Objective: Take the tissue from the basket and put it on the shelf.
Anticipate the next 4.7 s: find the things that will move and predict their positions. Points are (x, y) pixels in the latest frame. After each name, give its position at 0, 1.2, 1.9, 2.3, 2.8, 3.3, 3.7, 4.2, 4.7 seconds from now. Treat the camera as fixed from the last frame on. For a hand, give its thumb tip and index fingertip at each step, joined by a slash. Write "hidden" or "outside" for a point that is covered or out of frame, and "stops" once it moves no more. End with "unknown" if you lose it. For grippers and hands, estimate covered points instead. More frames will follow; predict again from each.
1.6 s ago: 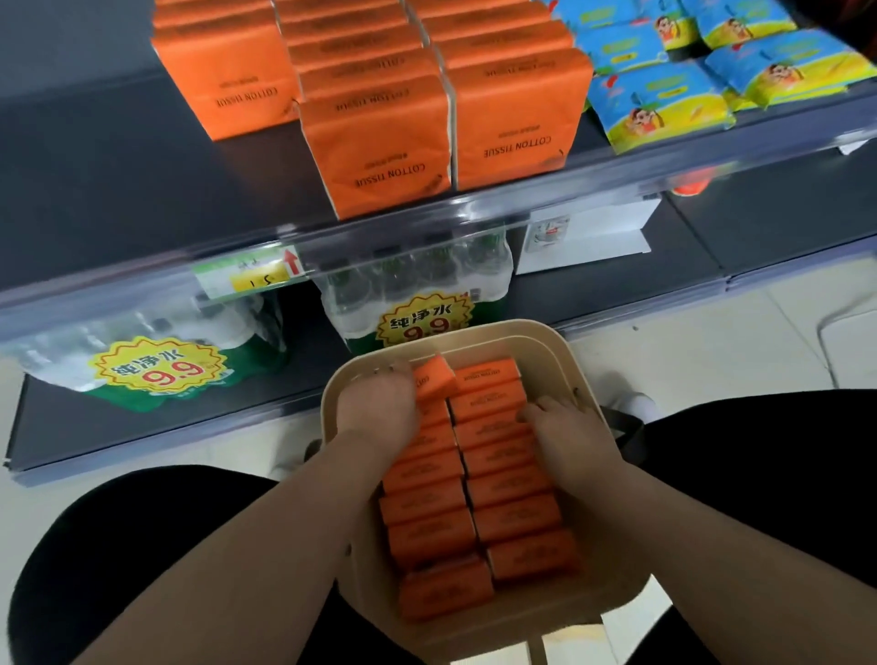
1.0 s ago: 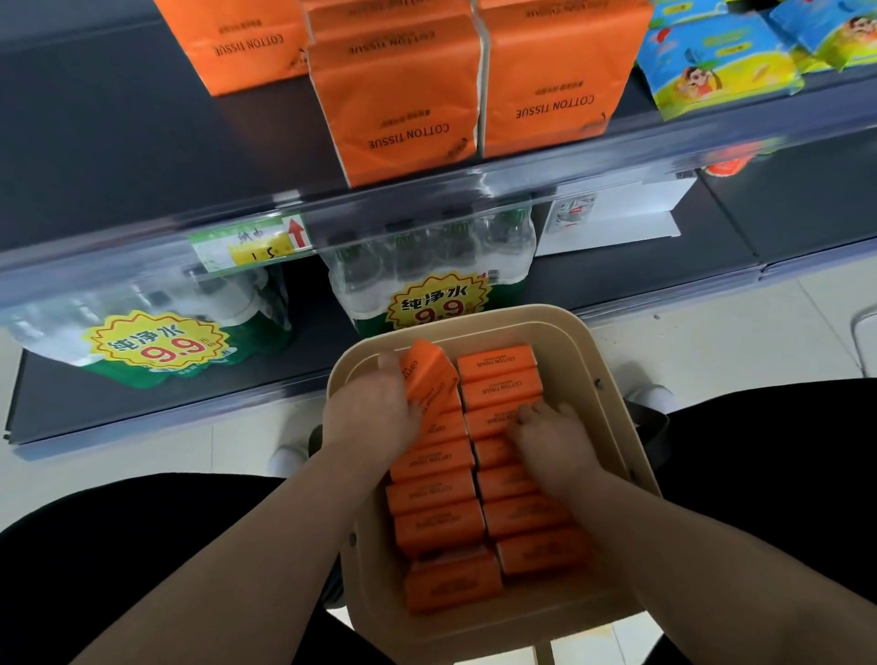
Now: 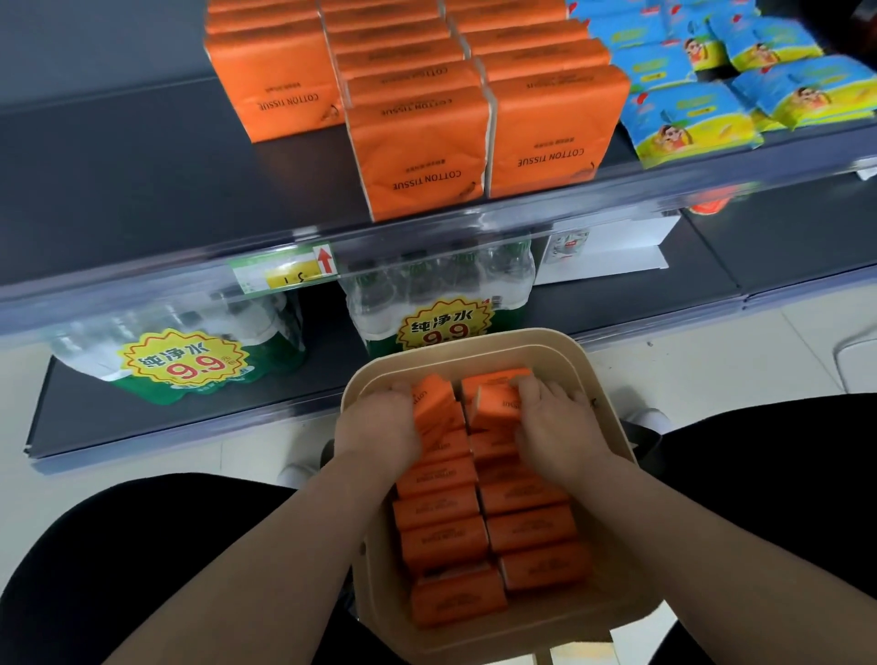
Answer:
orange tissue pack: (432, 409) (280, 105) (264, 65) stops
orange tissue pack: (497, 406) outside outside (265, 129) (279, 122) stops
orange tissue pack: hidden hidden hidden hidden hidden (525, 508) (525, 508) (506, 488) (511, 447)
left hand: (409, 417)/(406, 391) (203, 82)/(224, 48) (77, 48)/outside (245, 151)/(205, 114) (232, 135)/(164, 63) (348, 296)/(345, 252) (435, 476)/(437, 460) (428, 469)/(429, 459) (428, 491)/(434, 497)
right hand: (520, 418)/(513, 385) outside outside (300, 100)/(250, 48) (311, 95)/(263, 17) (438, 305)/(426, 253) (557, 468)/(535, 450) (525, 476)/(512, 465) (535, 459)/(530, 428)

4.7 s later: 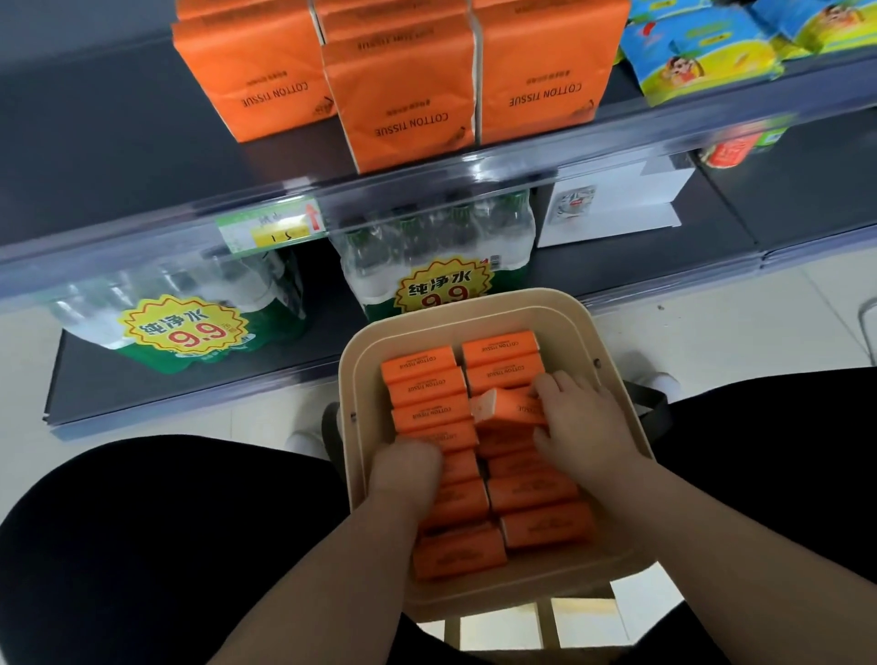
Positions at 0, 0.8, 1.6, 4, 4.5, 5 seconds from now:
beige plastic basket: (493, 455) (493, 455) (493, 455) (498, 460) (372, 482) (371, 483)
orange tissue pack: (456, 466) (435, 401) (260, 74) (251, 51) stops
orange tissue pack: (508, 407) (510, 373) (460, 128) (278, 125) stops
left hand: (427, 453)/(434, 459) (408, 416)/(407, 401) (165, 72)/(170, 31) unknown
right hand: (534, 419)/(529, 389) (540, 374)/(524, 338) (520, 119)/(479, 24) (543, 401)/(549, 377) (420, 422)/(423, 390) (355, 411)/(351, 397)

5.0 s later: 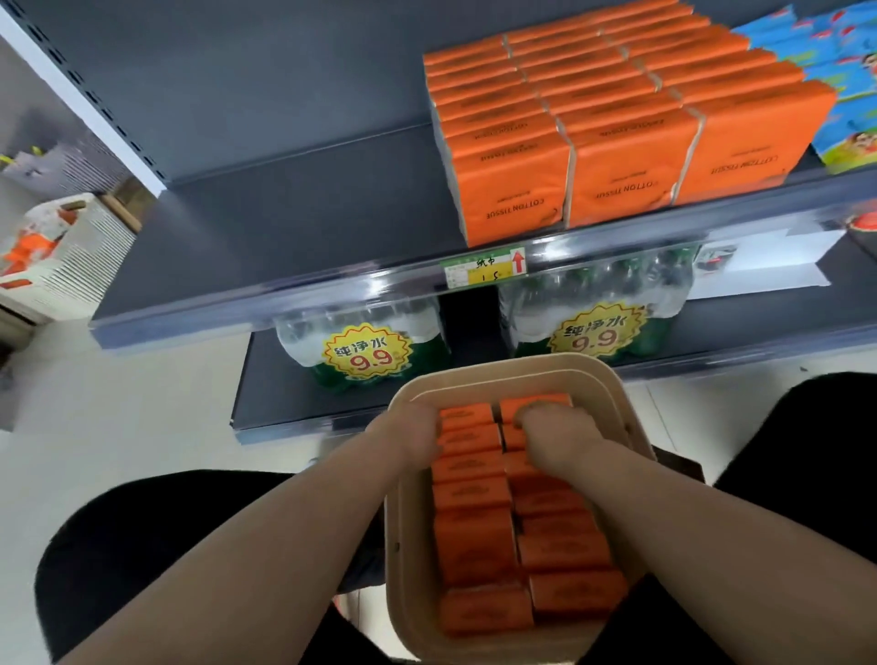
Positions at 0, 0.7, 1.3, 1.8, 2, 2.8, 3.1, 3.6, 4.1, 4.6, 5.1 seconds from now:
orange tissue pack: (476, 544) (476, 544) (490, 549) (486, 519) (458, 492) (369, 180) (367, 141) (401, 106) (389, 101) (379, 76) (379, 76)
orange tissue pack: (528, 468) (530, 479) (535, 462) (528, 461) (521, 429) (488, 69) (501, 39) (496, 50) (442, 33) (375, 115) (384, 115)
left hand: (436, 434)/(435, 446) (451, 464)/(457, 463) (461, 520)/(463, 528) (464, 529)/(457, 517) (446, 492)/(440, 473) (329, 180)/(323, 154) (329, 123)/(333, 103) (365, 83)/(376, 62) (327, 84)/(329, 53) (314, 121)/(318, 86) (350, 127)/(351, 105)
right hand: (530, 435)/(519, 423) (548, 457)/(536, 450) (545, 468)/(548, 437) (539, 464)/(541, 433) (534, 441)/(535, 408) (544, 54)/outside outside (536, 7)/outside (467, 3)/outside (385, 86)/(361, 59) (406, 89)/(380, 52)

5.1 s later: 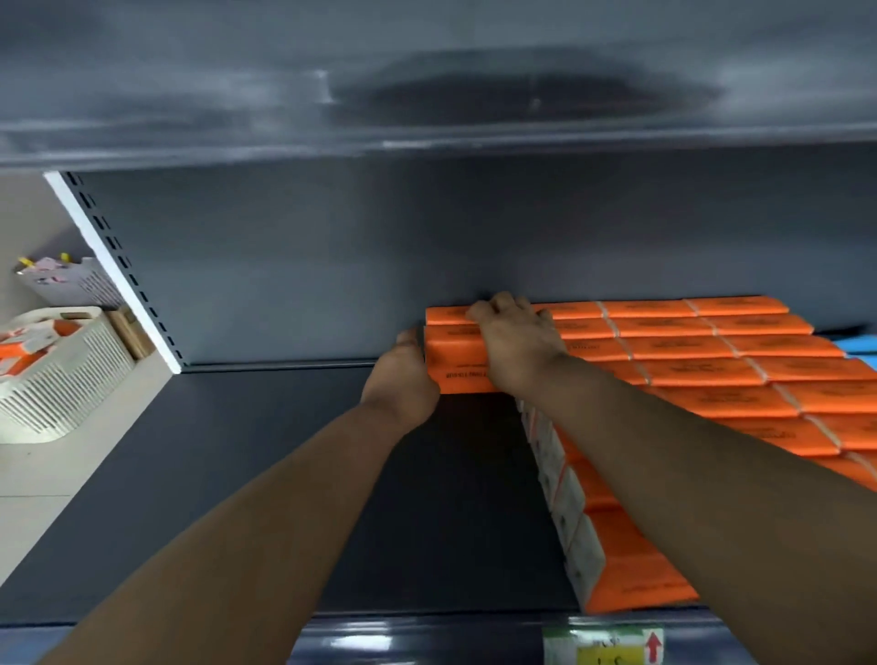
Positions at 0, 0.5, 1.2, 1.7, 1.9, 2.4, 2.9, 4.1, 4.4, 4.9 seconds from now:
orange tissue pack: (460, 361) (459, 339) stops
orange tissue pack: outside outside outside outside outside outside outside (488, 381) (467, 384) (461, 347)
orange tissue pack: outside outside outside outside outside outside outside (624, 385) (552, 348) (454, 396)
left hand: (422, 374)/(428, 348) (480, 655)/(513, 564) outside outside outside outside outside (455, 374)/(471, 334) (405, 379)/(412, 324) (383, 424)/(391, 376)
right hand: (498, 352)/(473, 306) outside/(568, 569) outside outside outside outside outside (706, 392)/(664, 323) (619, 357)/(590, 284) (491, 398)/(455, 350)

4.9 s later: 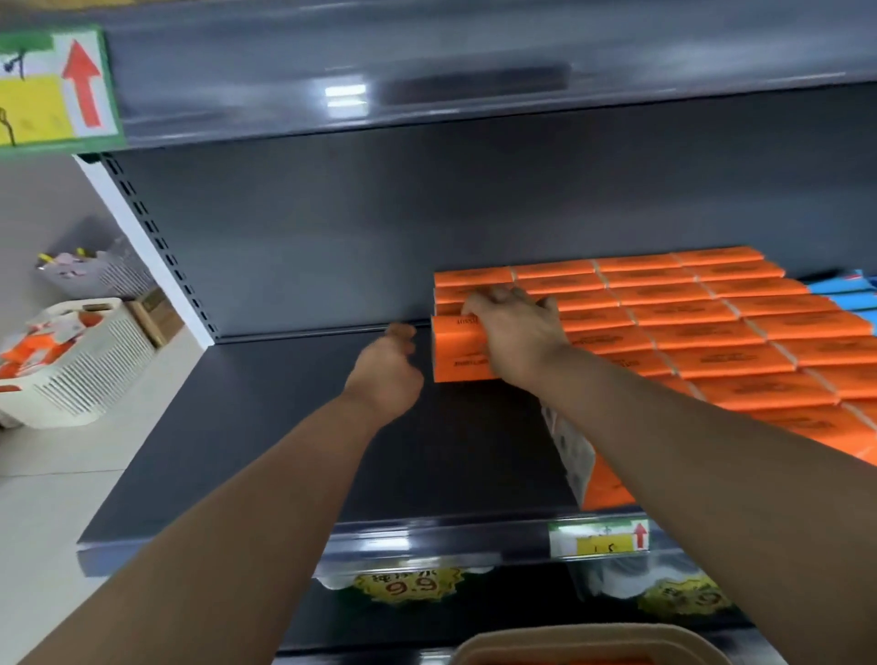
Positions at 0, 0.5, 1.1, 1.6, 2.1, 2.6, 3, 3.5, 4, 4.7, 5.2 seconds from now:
orange tissue pack: (465, 348) (474, 355) (470, 329) stops
orange tissue pack: outside outside outside outside outside outside (547, 574) (486, 421) (500, 376) (473, 340) (473, 340)
orange tissue pack: outside outside outside outside outside outside (667, 503) (646, 352) (632, 344) (461, 394) (481, 404)
left hand: (404, 372)/(408, 332) (437, 373)/(437, 331) outside/(528, 604) outside outside outside (532, 661)/(509, 604) (460, 422)/(457, 386) (465, 374)/(470, 331) (411, 406)/(414, 375) (455, 408)/(446, 400)
right hand: (498, 343)/(464, 304) (518, 352)/(488, 298) outside/(618, 630) outside outside outside (811, 625)/(801, 548) (762, 375)/(719, 308) (710, 358)/(687, 292) (504, 402)/(471, 347) (533, 401)/(492, 348)

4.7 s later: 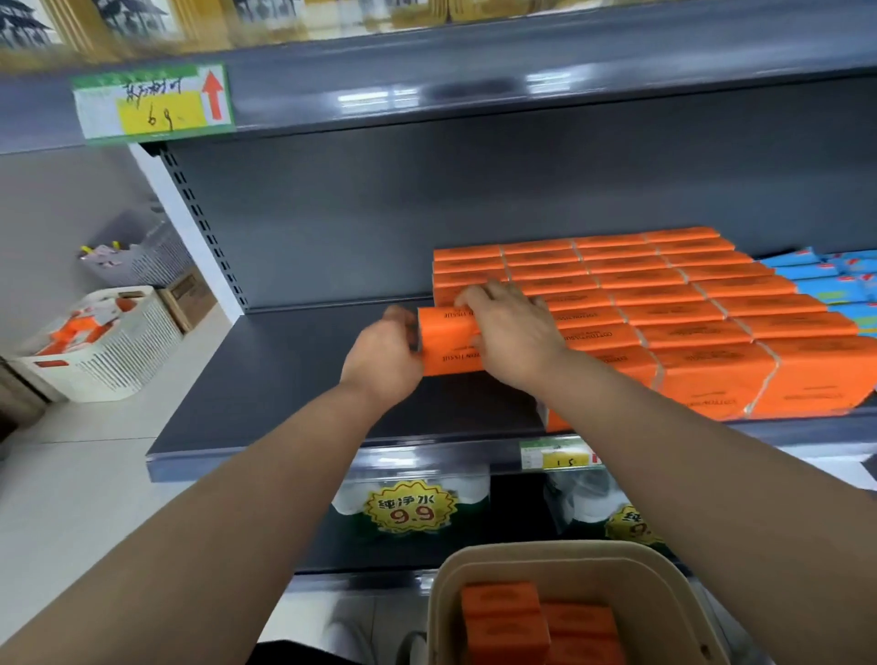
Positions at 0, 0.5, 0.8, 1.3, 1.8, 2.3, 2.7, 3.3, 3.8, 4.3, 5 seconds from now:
orange tissue pack: (451, 340) (469, 353) (471, 352) (477, 338) stops
orange tissue pack: (508, 636) (508, 636) (508, 636) (508, 636) (508, 636) (522, 638) (529, 651) (519, 556) (502, 387) (508, 373) (459, 347)
orange tissue pack: hidden hidden hidden outside outside outside outside (600, 567) (601, 411) (592, 428) (473, 384)
left hand: (410, 345)/(413, 323) (447, 352)/(439, 347) (437, 364)/(435, 344) (516, 596)/(516, 551) outside (508, 651)/(512, 622) (512, 651)/(512, 633) (496, 585)/(492, 555) (455, 390)/(460, 356) (471, 359)/(487, 325) (385, 387)/(403, 335)
right hand: (483, 341)/(457, 298) (509, 345)/(476, 303) (522, 364)/(487, 310) (610, 599)/(576, 541) outside outside outside (638, 603)/(630, 553) (663, 436)/(650, 380) (637, 435)/(614, 387) (509, 380)/(479, 341)

